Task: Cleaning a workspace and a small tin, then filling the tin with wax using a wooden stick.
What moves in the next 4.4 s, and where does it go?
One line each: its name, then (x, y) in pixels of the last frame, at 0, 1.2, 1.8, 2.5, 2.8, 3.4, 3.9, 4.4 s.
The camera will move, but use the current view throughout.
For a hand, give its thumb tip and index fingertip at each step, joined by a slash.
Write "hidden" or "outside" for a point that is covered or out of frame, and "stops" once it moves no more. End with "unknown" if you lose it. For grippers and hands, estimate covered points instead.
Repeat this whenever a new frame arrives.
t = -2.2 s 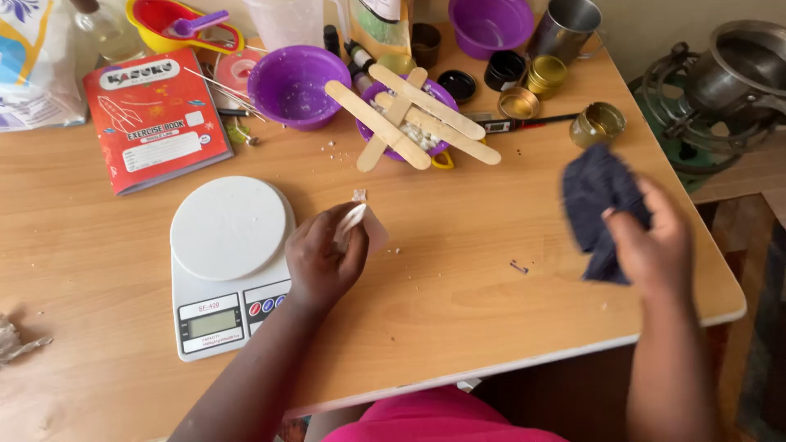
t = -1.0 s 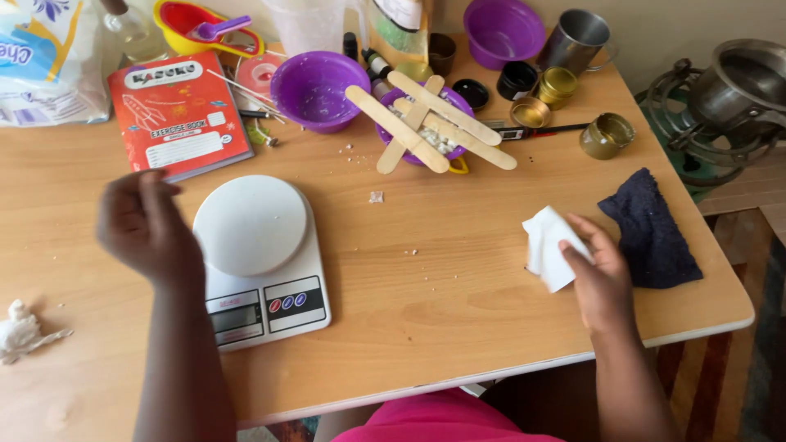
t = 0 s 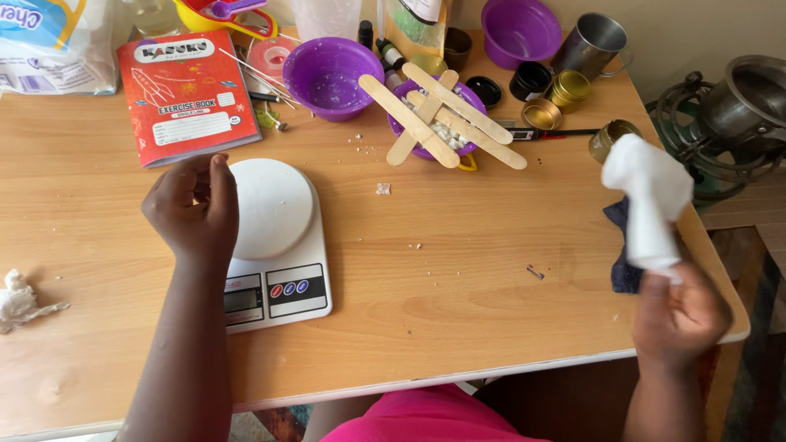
dark navy cloth: (623, 248) (623, 248) (623, 248) (623, 248) (623, 248) (623, 248) (626, 262) (526, 256)
folded white paper tissue: (647, 196) (457, 213) (442, 201) (531, 215) (658, 193) (571, 170) stops
left hand: (212, 160)/(223, 171) (253, 162)/(260, 162) (243, 160)/(252, 159) (253, 165)/(255, 164) (244, 163)/(249, 172) (246, 165)/(251, 169) (263, 173)/(265, 176) (258, 163)/(265, 163)
right hand: (659, 272)/(661, 265) (464, 240)/(449, 209) (461, 225)/(448, 205) (559, 205)/(552, 192) (682, 201)/(675, 191) (650, 171)/(649, 163) (602, 258)/(629, 236) (499, 258)/(513, 223)

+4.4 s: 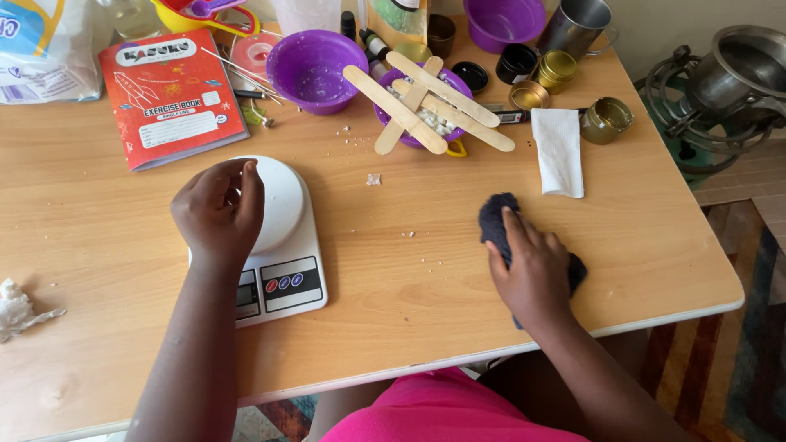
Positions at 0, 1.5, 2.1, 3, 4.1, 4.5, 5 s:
dark navy cloth: (513, 239) (505, 228) (615, 241) (631, 237) stops
folded white paper tissue: (558, 152) (558, 152) (558, 152) (469, 199) (354, 123) (329, 120) (330, 166)
right hand: (491, 244)/(503, 208) (486, 232)/(518, 197) (595, 196)/(622, 182) (471, 229)/(467, 218) (367, 139)/(367, 151) (343, 129)/(337, 135) (343, 154)/(336, 164)

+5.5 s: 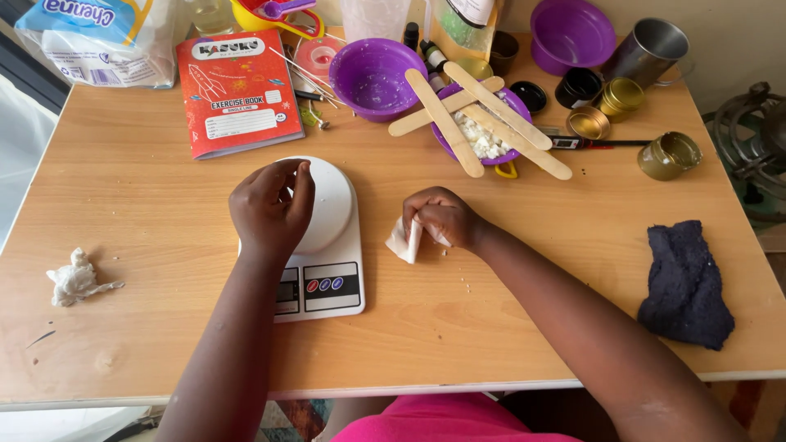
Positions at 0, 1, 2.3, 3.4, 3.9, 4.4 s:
folded white paper tissue: (407, 238) (541, 211) (435, 207) (371, 292) (377, 309) (404, 324)
white digital kitchen scale: (312, 238) (312, 238) (312, 238) (312, 238) (299, 241) (289, 221)
left hand: (298, 162)/(303, 163) (301, 167)/(306, 168) (299, 164)/(305, 165) (240, 191)/(233, 192) (265, 245)/(222, 236) (272, 232)/(250, 199)
right hand: (416, 222)/(410, 233) (564, 194)/(557, 190) (454, 189)/(441, 189) (384, 299)/(367, 307) (350, 325)/(354, 287) (357, 239)/(341, 210)

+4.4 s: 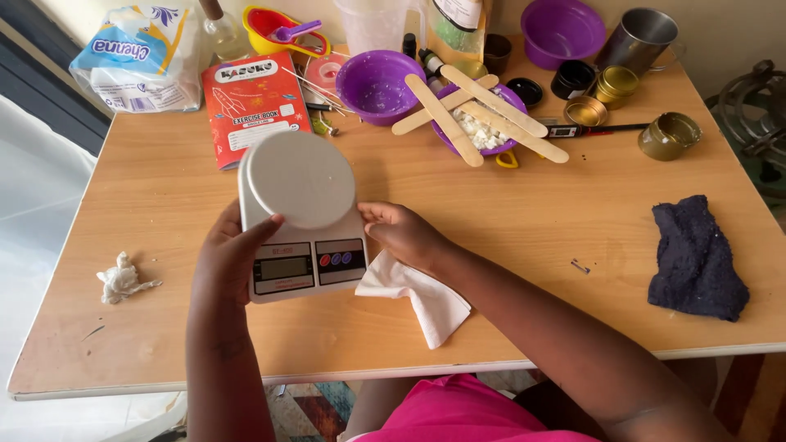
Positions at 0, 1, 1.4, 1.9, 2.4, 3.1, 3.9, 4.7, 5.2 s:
folded white paper tissue: (415, 292) (415, 292) (415, 292) (415, 292) (415, 292) (411, 246) (411, 171) (340, 224) (323, 250)
white digital kitchen scale: (302, 215) (307, 165) (494, 255) (581, 264) (582, 245) stops
left hand: (286, 220)/(267, 196) (276, 205)/(246, 168) (431, 271)/(448, 250) (265, 191)/(279, 187) (264, 159)/(255, 198) (267, 158)/(264, 196) (263, 155)/(266, 191) (255, 155)/(260, 189) (229, 146)/(244, 173)
right hand: (365, 230)/(350, 205) (426, 187)/(413, 187) (565, 250)/(544, 239) (648, 281)/(636, 268) (447, 302)/(444, 261) (427, 257)/(408, 228) (427, 161)/(428, 146) (351, 210)/(334, 213) (341, 255)/(323, 240)

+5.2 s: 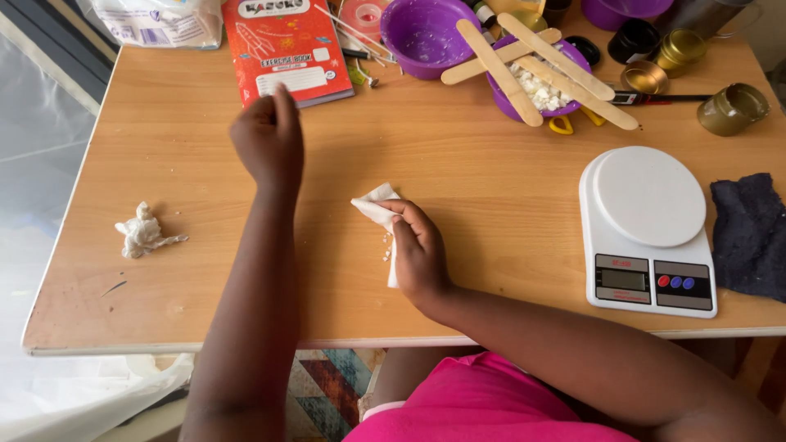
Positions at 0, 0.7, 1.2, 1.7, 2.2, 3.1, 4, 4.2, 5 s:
folded white paper tissue: (381, 212) (263, 196) (403, 118) (278, 147) (271, 284) (213, 243) (190, 314) (164, 286) (326, 120)
left hand: (276, 89)/(289, 122) (117, 207)/(167, 223) (193, 193)/(213, 231) (212, 191)/(225, 225) (171, 197)/(207, 219) (34, 215)/(100, 227) outside outside (6, 198)/(49, 226)
right hand: (397, 220)/(376, 203) (267, 182)/(263, 173) (418, 108)/(404, 98) (295, 142)/(278, 136) (303, 291)/(279, 299) (233, 234)/(205, 241) (199, 348)/(157, 349) (172, 307)/(130, 321) (338, 138)/(307, 117)

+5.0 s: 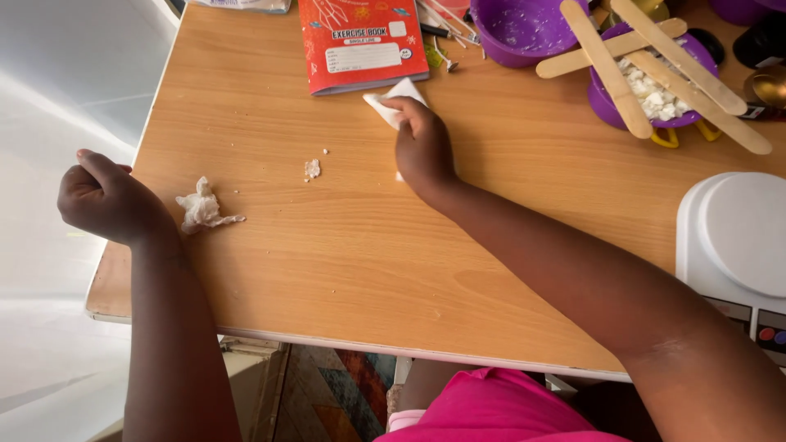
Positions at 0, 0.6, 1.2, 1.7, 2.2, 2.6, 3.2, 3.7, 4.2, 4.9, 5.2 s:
folded white paper tissue: (397, 104) (233, 134) (248, 133) (255, 171) (241, 202) stops
white digital kitchen scale: (738, 260) (738, 260) (738, 260) (738, 260) (738, 260) (738, 260) (660, 218) (663, 224) stops
left hand: (79, 160)/(118, 192) (79, 160)/(115, 192) (80, 161)/(129, 176) (115, 140)/(150, 171) unknown
right hand: (411, 128)/(382, 101) (249, 123)/(239, 109) (251, 152)/(231, 150) (248, 211)/(245, 197) (719, 319)/(726, 273) outside (736, 228)/(756, 198) outside/(774, 148) outside/(772, 155) outside/(766, 166) outside/(765, 166)

